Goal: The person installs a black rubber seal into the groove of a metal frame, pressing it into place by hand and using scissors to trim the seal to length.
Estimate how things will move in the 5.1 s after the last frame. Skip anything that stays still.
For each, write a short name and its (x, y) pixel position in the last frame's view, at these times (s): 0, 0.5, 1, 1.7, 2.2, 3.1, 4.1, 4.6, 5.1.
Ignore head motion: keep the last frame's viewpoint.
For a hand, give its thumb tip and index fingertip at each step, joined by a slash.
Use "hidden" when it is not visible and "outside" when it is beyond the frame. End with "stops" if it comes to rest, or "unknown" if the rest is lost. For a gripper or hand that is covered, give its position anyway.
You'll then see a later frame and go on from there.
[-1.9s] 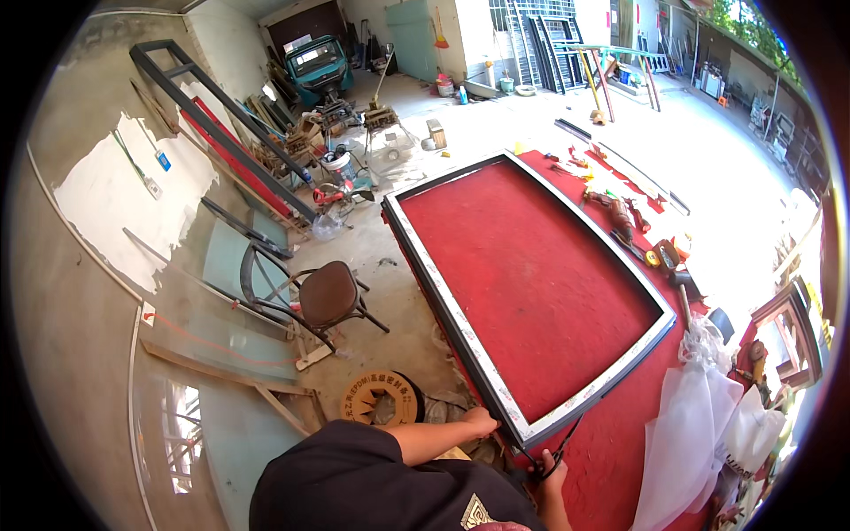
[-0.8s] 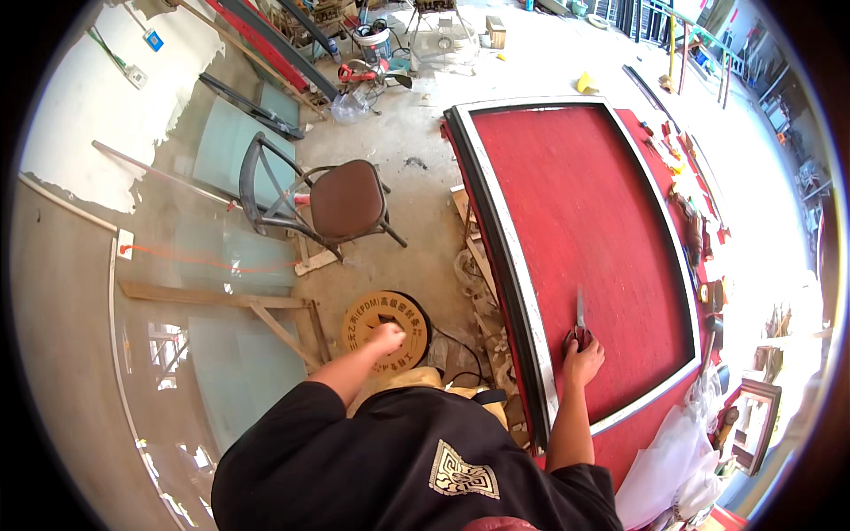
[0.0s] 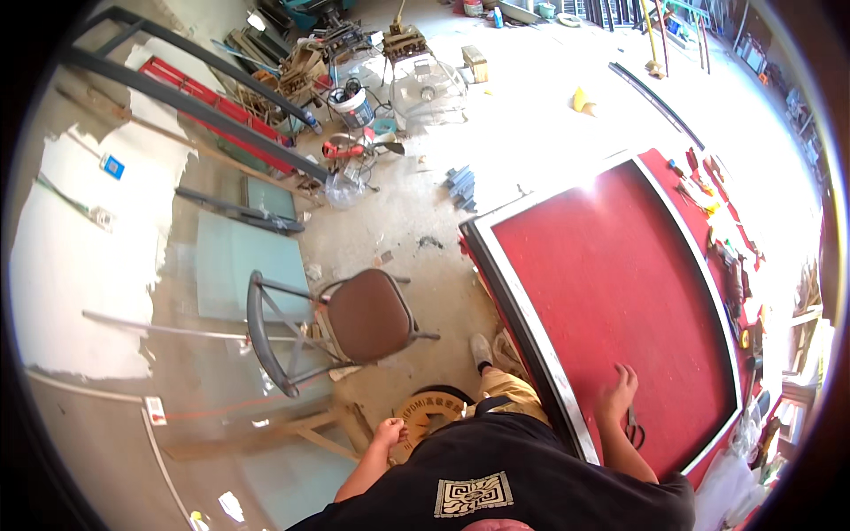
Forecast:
left hand: (400, 417)/(402, 419) (377, 312)/(380, 317) (347, 253)/(348, 259) (364, 143)/(365, 148) (413, 116)/(411, 120) (505, 37)/(502, 41) (587, 12)/(586, 15) (613, 41)/(611, 43) (682, 48)/(681, 52)
right hand: (616, 391)/(627, 373) (494, 240)/(501, 223) (486, 225)/(491, 223) (500, 207)/(505, 202) (506, 74)/(509, 72) (589, 45)/(589, 50) (611, 71)/(610, 75) (686, 47)/(687, 51) (699, 85)/(698, 88)

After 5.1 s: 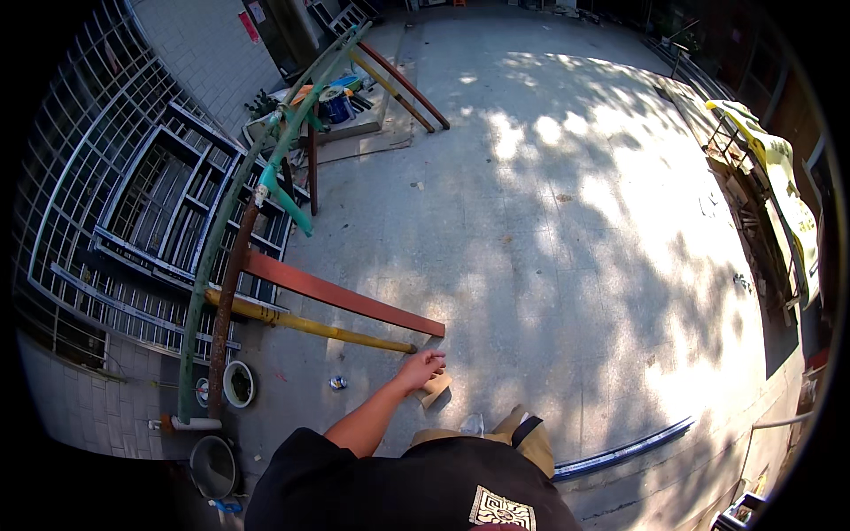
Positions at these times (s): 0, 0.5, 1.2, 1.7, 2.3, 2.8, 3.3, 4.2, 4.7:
left hand: (438, 359)/(442, 356) (399, 339)/(395, 338) (423, 79)/(423, 82) (438, 119)/(438, 125) (398, 39)/(397, 43) (404, 56)/(404, 58) (365, 32)/(365, 35) (349, 37)/(349, 39) (292, 22)/(291, 24)
right hand: (581, 507)/(580, 511) (606, 221)/(604, 226) (569, 186)/(572, 192) (488, 39)/(488, 42) (493, 62)/(496, 65) (435, 20)/(435, 23) (434, 33)/(436, 34) (331, 9)/(331, 10) (293, 11)/(290, 11)

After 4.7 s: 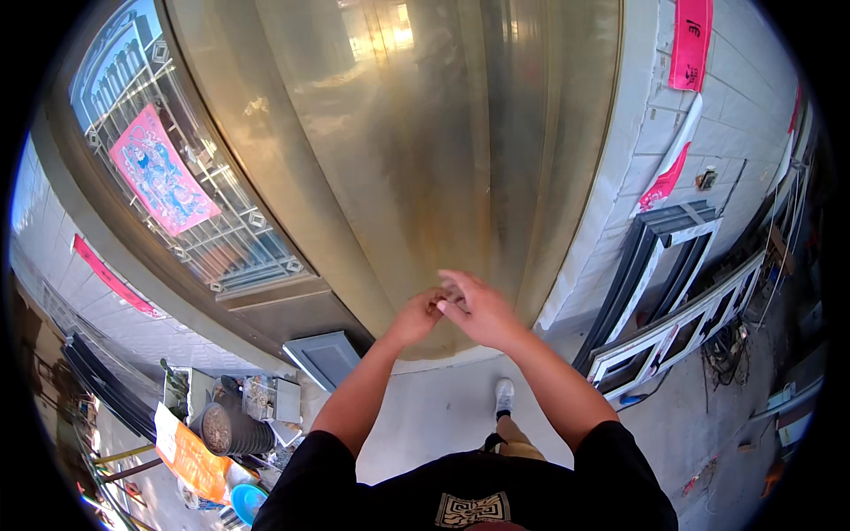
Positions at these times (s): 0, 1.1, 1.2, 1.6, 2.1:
translucent plastic strip curtain: (432, 186) (483, 167) (475, 166) hidden hidden
left hand: (440, 303)/(441, 295) (339, 180)/(339, 183) (344, 168)/(344, 171) (354, 204)/(352, 207) (349, 156)/(350, 158)
right hand: (443, 303)/(444, 273) (506, 140)/(512, 138) (492, 134)/(496, 131) (429, 95)/(430, 93) (437, 136)/(443, 139)

